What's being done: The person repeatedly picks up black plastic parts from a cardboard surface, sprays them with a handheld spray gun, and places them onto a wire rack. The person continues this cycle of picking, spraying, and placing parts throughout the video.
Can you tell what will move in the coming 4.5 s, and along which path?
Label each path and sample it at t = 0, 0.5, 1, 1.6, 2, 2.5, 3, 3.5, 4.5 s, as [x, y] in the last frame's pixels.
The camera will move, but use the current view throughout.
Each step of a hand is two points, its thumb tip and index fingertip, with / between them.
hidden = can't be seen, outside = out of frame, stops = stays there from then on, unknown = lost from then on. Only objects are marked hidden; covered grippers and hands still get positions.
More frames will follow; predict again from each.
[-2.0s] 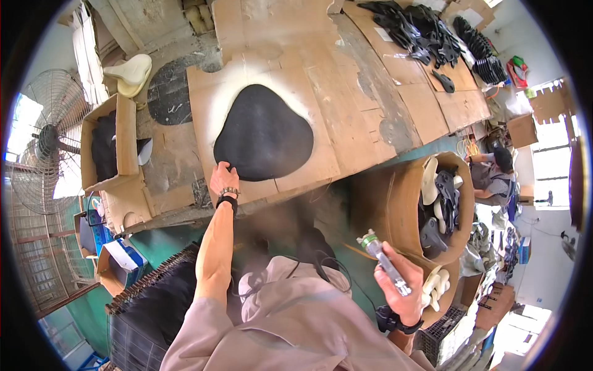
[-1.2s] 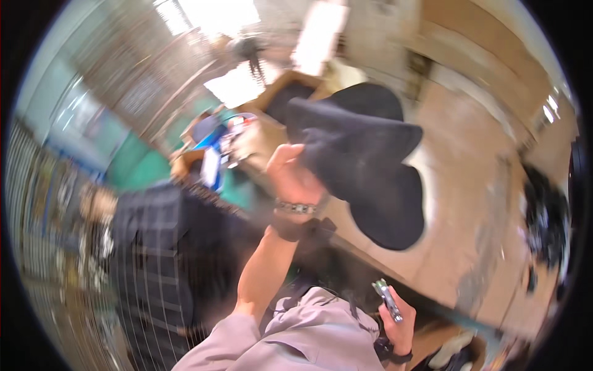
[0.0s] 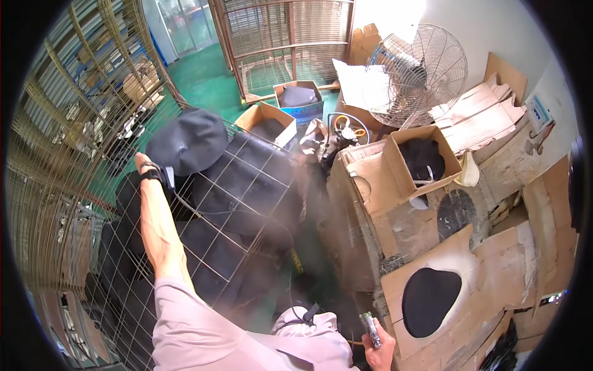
silver spray gun: [371, 329] [397, 360] outside outside outside outside outside outside outside
black saddle cover: [187, 142] [202, 138] stops
left hand: [139, 151]/[148, 153] [339, 200]/[339, 157] [333, 297]/[334, 291] [314, 287]/[312, 293] [314, 290]/[313, 286] [292, 284]/[294, 284] [313, 286]/[312, 284] [308, 283]/[307, 281] [302, 292]/[304, 288]
right hand: [367, 336]/[374, 320] [389, 366]/[394, 358] outside outside outside outside outside outside outside

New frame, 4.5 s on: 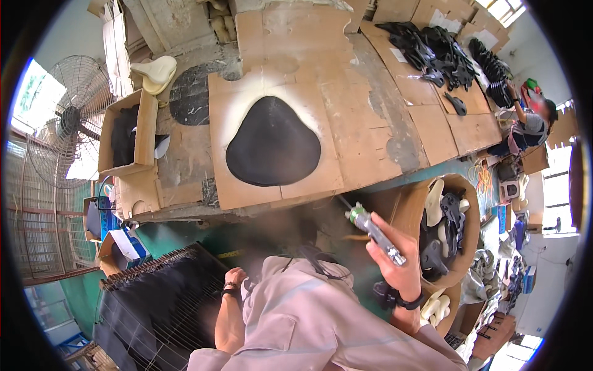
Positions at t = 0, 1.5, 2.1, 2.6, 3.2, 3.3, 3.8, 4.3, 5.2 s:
silver spray gun: [374, 233] [390, 248] [378, 273] [403, 270] [370, 230] [351, 221] [335, 204] [325, 192] [326, 219]
black saddle cover: [272, 146] [272, 146] [272, 146] [275, 145] [285, 140] [268, 97] [114, 318] outside outside
left hand: [246, 274]/[243, 269] [242, 260]/[242, 260] [239, 240]/[238, 235] [240, 175]/[234, 172] [235, 132]/[234, 132] [216, 119]/[216, 109] [115, 298]/[102, 275] unknown
right hand: [372, 247]/[375, 218] [385, 260]/[394, 231] [379, 281]/[384, 253] [395, 281]/[404, 255] [369, 237]/[371, 219] [353, 231]/[353, 215] [351, 235]/[354, 230] [327, 204]/[327, 199] [330, 227]/[324, 216]

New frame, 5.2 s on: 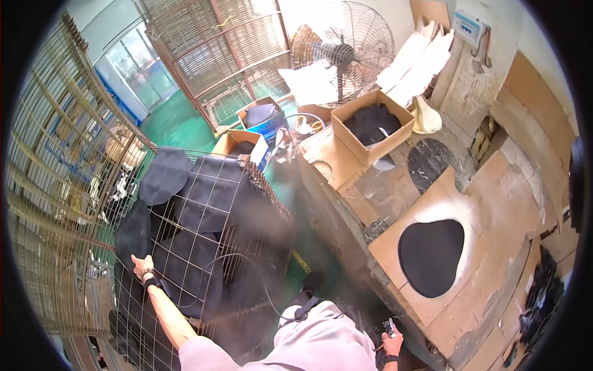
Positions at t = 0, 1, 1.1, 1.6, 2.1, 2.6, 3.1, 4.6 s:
silver spray gun: [389, 328] [424, 369] [435, 362] [429, 370] [428, 355] [431, 366] outside outside
left hand: [147, 256]/[131, 254] [292, 291]/[294, 289] [287, 290]/[289, 289] [312, 274]/[312, 274] [305, 278]/[306, 276] [305, 278]/[304, 276] [314, 278]/[315, 278] [420, 236]/[419, 236]
right hand: [385, 335]/[391, 326] outside/[439, 359] [424, 369]/[448, 355] outside/[440, 364] [417, 362]/[442, 347] [422, 370]/[444, 357] outside/[440, 366] outside

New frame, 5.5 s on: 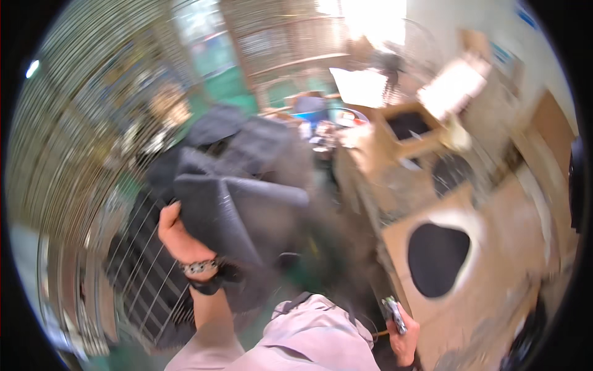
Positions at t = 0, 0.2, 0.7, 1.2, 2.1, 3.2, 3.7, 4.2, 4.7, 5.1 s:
silver spray gun: [395, 314] [365, 302] [323, 287] [342, 302] [426, 351] [432, 317] [429, 339] [423, 346] [423, 361] [401, 355]
black saddle cover: [236, 215] [152, 193] [130, 200] [139, 211] stops
left hand: [173, 204]/[185, 186] [108, 201]/[114, 178] [107, 228]/[109, 223] [136, 214]/[134, 203] [303, 263]/[305, 261] [312, 247]/[312, 246] [314, 249]/[315, 248] [320, 249]/[321, 247] [327, 247]/[328, 246] [391, 236]/[393, 230]
right hand: [388, 323]/[396, 304] [367, 310]/[362, 294] [325, 293]/[320, 278] [338, 313]/[343, 294] [417, 354]/[440, 343] [422, 322]/[445, 310] [420, 343]/[444, 332] [408, 355]/[437, 339] [411, 362]/[434, 354] [392, 356]/[414, 351]

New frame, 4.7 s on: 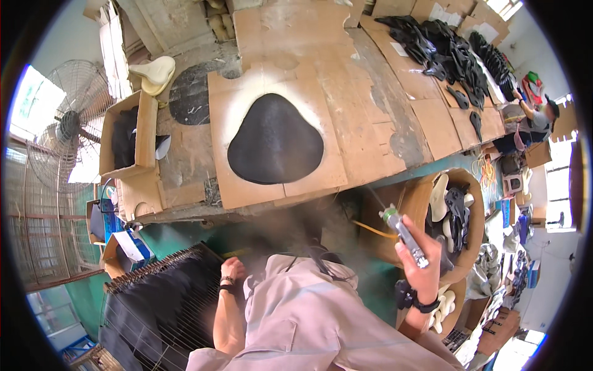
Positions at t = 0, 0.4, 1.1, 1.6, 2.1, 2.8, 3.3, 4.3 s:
silver spray gun: [404, 236] [383, 258] [403, 242] [396, 210] [340, 242] [290, 330] [294, 332] [320, 284]
black saddle cover: [275, 143] [275, 143] [275, 142] [242, 133] outside outside outside outside
left hand: [238, 260]/[237, 256] [236, 191]/[231, 186] [241, 168]/[239, 168] [205, 173]/[207, 156] outside unknown
right hand: [398, 249]/[402, 220] [381, 268]/[386, 240] [399, 253]/[406, 225] [396, 221]/[393, 197] [347, 247]/[327, 238] [298, 333]/[282, 329] [297, 336]/[285, 331] [327, 289]/[307, 280]

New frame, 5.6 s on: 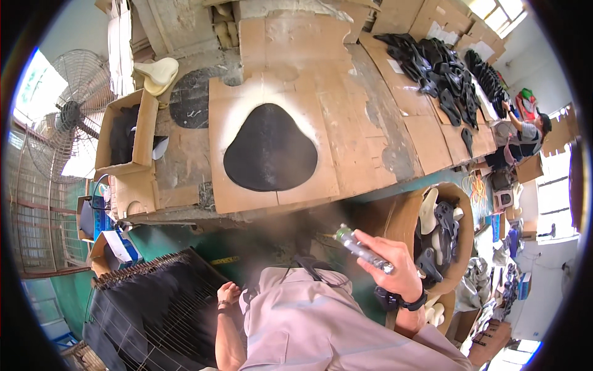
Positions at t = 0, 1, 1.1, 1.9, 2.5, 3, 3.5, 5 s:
silver spray gun: [363, 249] [374, 239] [373, 238] [362, 258] [383, 263] [369, 254] [355, 236] [276, 276]
black saddle cover: [270, 152] [270, 152] [270, 152] [270, 152] [269, 151] [273, 149] [179, 197] outside
left hand: [233, 284]/[232, 281] [237, 283]/[236, 282] [236, 281]/[235, 280] [225, 258]/[226, 254] [234, 177]/[230, 173] [223, 138]/[223, 139] [148, 235]/[142, 211] outside
right hand: [365, 260]/[362, 230] [370, 248]/[373, 219] [372, 253]/[375, 222] [365, 265]/[366, 238] [379, 271]/[385, 247] [369, 278]/[377, 236] [358, 244]/[350, 225] [285, 280]/[264, 276]

